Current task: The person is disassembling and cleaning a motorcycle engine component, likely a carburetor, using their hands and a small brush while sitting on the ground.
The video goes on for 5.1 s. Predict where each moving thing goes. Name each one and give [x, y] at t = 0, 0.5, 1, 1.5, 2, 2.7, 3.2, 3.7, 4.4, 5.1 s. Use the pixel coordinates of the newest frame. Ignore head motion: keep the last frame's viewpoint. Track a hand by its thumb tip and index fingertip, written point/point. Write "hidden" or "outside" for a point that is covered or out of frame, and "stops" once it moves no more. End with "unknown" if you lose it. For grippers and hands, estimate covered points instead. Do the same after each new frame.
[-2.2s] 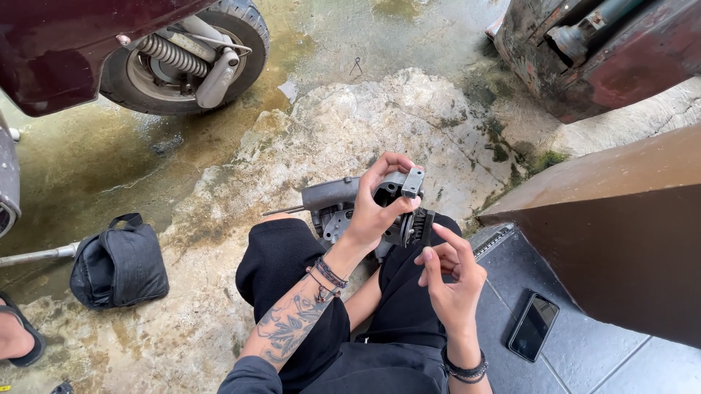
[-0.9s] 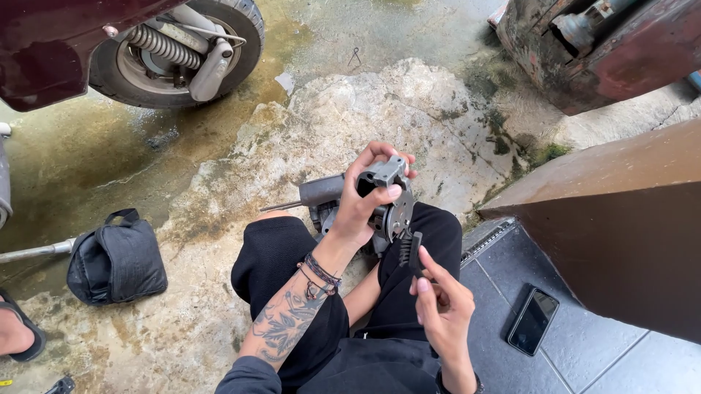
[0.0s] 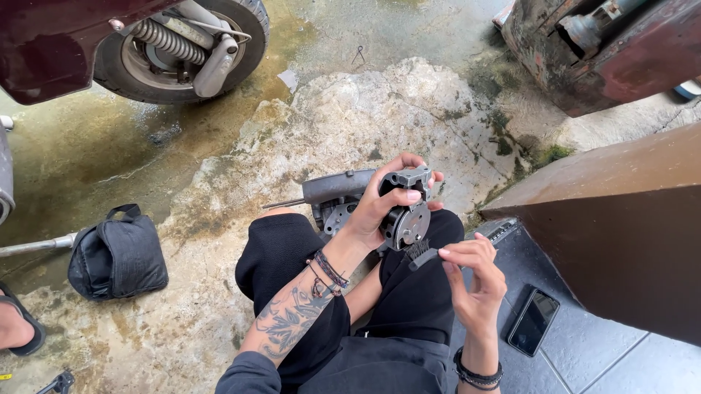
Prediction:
grey metal gear selector housing: [404, 209] [402, 189] [423, 185] [395, 193] [380, 198] [363, 206] [366, 205] [384, 216] [421, 204] [400, 187]
small black brush: [432, 254] [434, 250] [437, 257] [415, 239] [378, 261] [370, 254] [374, 246] [384, 268] [410, 253] [396, 243]
left hand: [417, 195]/[421, 172] [391, 156]/[408, 160] [400, 158]/[418, 160] [388, 163]/[406, 153] [369, 170]/[394, 162] [352, 181]/[374, 176] [358, 183]/[373, 172] [388, 207]/[405, 201] [414, 194]/[435, 182] [391, 162]/[407, 154]
right hand: [445, 258]/[442, 260] [435, 261]/[441, 248] [447, 274]/[441, 260] [424, 271]/[424, 242] [380, 291]/[367, 305] [372, 284]/[360, 298] [378, 272]/[362, 288] [391, 289]/[377, 311] [416, 277]/[394, 292] [403, 269]/[384, 284]

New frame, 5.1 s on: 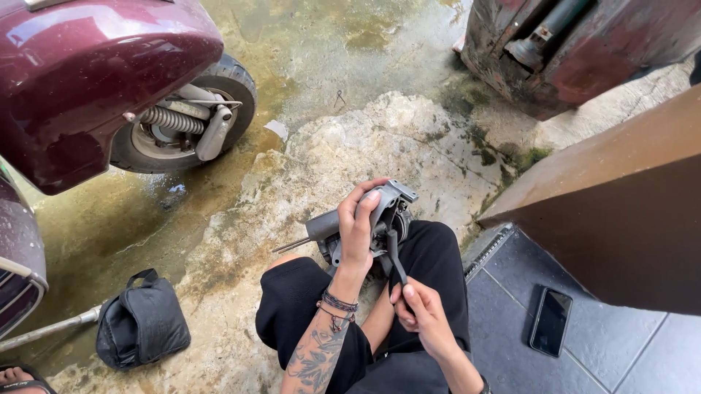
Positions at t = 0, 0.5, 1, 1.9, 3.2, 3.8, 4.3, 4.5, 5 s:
grey metal gear selector housing: [389, 212] [399, 218] [414, 233] [391, 221] [393, 220] [382, 221] [399, 230] [402, 232] [417, 221]
small black brush: [396, 263] [417, 254] [422, 285] [465, 254] [419, 266] [416, 260] [420, 265] [420, 268] [434, 260]
left hand: [377, 193]/[390, 183] [414, 214]/[407, 200] [429, 231]/[425, 214] [375, 189]/[398, 181] [399, 213]/[409, 203] [389, 214]/[397, 199] [411, 226]/[415, 214] [413, 219]/[419, 215] [427, 211]/[431, 206]
right hand: [407, 286]/[393, 303] [420, 267]/[409, 274] [425, 288]/[410, 301] [462, 289]/[452, 259] [437, 284]/[426, 271] [434, 282]/[429, 268] [434, 278]/[422, 270] [435, 282]/[424, 271] [438, 278]/[440, 267]

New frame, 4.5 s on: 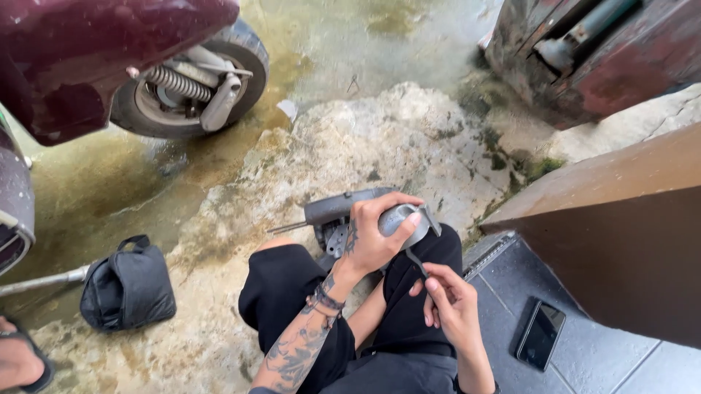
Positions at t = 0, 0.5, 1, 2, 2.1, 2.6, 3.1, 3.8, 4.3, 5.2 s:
grey metal gear selector housing: [404, 223] [421, 214] [414, 210] [408, 217] [405, 215] [421, 226] [435, 239] [445, 268] [449, 260] [427, 212]
small black brush: [417, 264] [432, 258] [438, 261] [454, 239] [441, 221] [465, 223] [478, 239] [488, 272] [495, 268] [471, 232]
left hand: [418, 211]/[424, 208] [433, 205]/[437, 200] [434, 205]/[430, 197] [398, 185]/[413, 192] [404, 192]/[403, 183] [431, 225]/[419, 196] [371, 211]/[369, 197] [441, 282]/[429, 270] [462, 358]/[430, 357] [432, 221]/[447, 204]
right hand: [431, 280]/[421, 268] [435, 277]/[439, 265] [439, 270]/[442, 265] [411, 269]/[423, 218] [396, 249]/[422, 211] [424, 243]/[431, 225] [438, 257]/[448, 235] [445, 288]/[456, 262] [452, 281]/[461, 256] [484, 256]/[457, 236]

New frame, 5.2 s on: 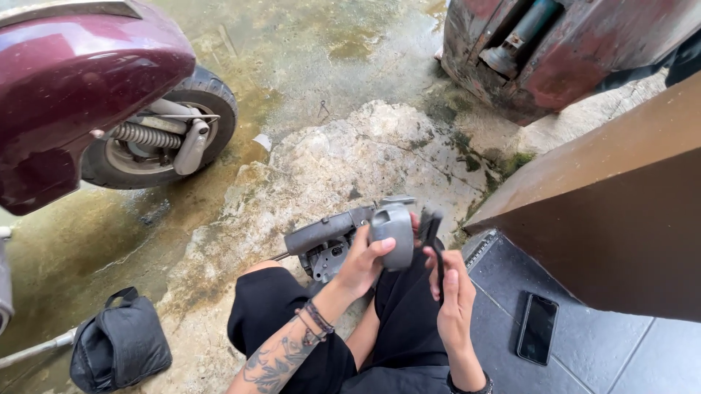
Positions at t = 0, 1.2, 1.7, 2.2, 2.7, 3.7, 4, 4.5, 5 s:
grey metal gear selector housing: [392, 233] [378, 243] [359, 249] [361, 246] [375, 251] [387, 273] [389, 281] [382, 280] [380, 278]
small black brush: [436, 246] [418, 277] [418, 282] [417, 281] [423, 284] [446, 262] [441, 264] [442, 281] [458, 250]
left hand: [396, 242]/[412, 221] [350, 233]/[373, 215] [331, 224]/[358, 223] [335, 220]/[368, 227] [360, 232]/[357, 221] [382, 267]/[392, 257] [392, 278]/[399, 261] [378, 268]/[392, 246] [374, 263]/[383, 254]
right hand: [451, 268]/[425, 251] [434, 294]/[418, 307] [426, 296]/[404, 284] [402, 281]/[438, 286] [401, 299]/[437, 277] [436, 281]/[459, 254] [433, 284]/[456, 258] [416, 307]/[448, 273] [441, 261]/[479, 253]

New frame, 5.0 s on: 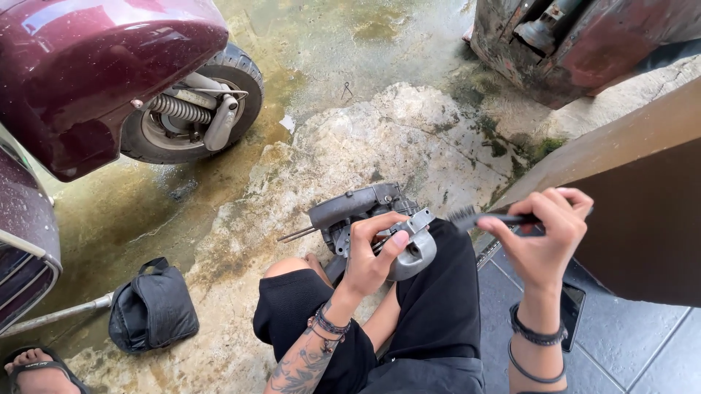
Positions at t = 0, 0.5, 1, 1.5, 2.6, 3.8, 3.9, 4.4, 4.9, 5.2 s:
grey metal gear selector housing: [409, 245] [404, 238] [389, 219] [378, 209] [391, 214] [420, 224] [416, 221] [439, 231] [448, 246] [454, 258]
small black brush: [491, 219] [487, 231] [422, 273] [411, 273] [420, 272] [450, 267] [476, 250] [462, 258] [476, 258] [503, 280]
left hand: [404, 229]/[412, 222] [386, 213]/[418, 213] [366, 200]/[386, 201] [353, 193]/[367, 191] [367, 190]/[386, 193] [401, 198]/[418, 207] [392, 195]/[417, 195] [420, 204]/[425, 201] [433, 216]/[457, 224] [427, 215]/[449, 224]
right hand: [474, 228]/[512, 224] [493, 252]/[507, 230] [434, 306]/[427, 283] [423, 303]/[415, 281] [427, 292]/[427, 273] [447, 266]/[458, 263] [473, 247]/[482, 247] [425, 275]/[467, 225] [424, 272]/[464, 220] [436, 288]/[473, 224]

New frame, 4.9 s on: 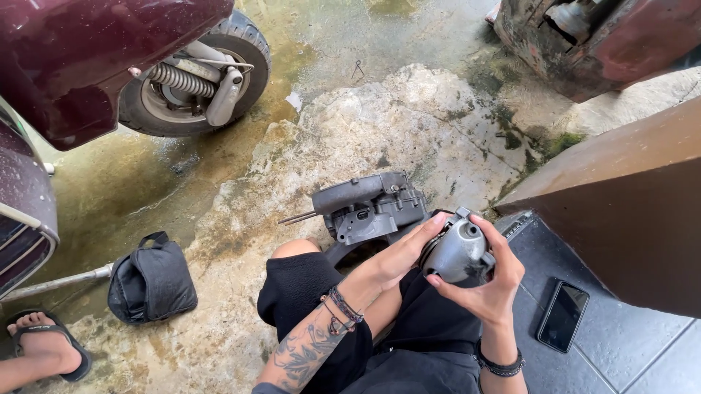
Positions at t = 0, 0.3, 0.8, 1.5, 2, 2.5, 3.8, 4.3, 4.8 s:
grey metal gear selector housing: [457, 247] [463, 261] [422, 235] [397, 221] [390, 221] [373, 216] [388, 228] [445, 259] [447, 267]
small black brush: [486, 264] [514, 290] [453, 251] [436, 248] [427, 243] [411, 248] [416, 237] [441, 308] [444, 318]
left hand: [443, 216]/[468, 225] [438, 215]/[459, 223] [411, 216]/[445, 214] [386, 198]/[404, 182] [394, 204]/[399, 188] [374, 195]/[381, 187] [408, 233]/[395, 200] [315, 346]/[328, 340] [333, 387]/[347, 386]
right hand: [429, 273]/[477, 222] [441, 292]/[486, 227] [402, 279]/[452, 210] [437, 274]/[445, 244] [430, 265]/[434, 238] [412, 262]/[407, 236] [403, 261]/[403, 228] [464, 257]/[457, 268] [464, 265]/[457, 271]

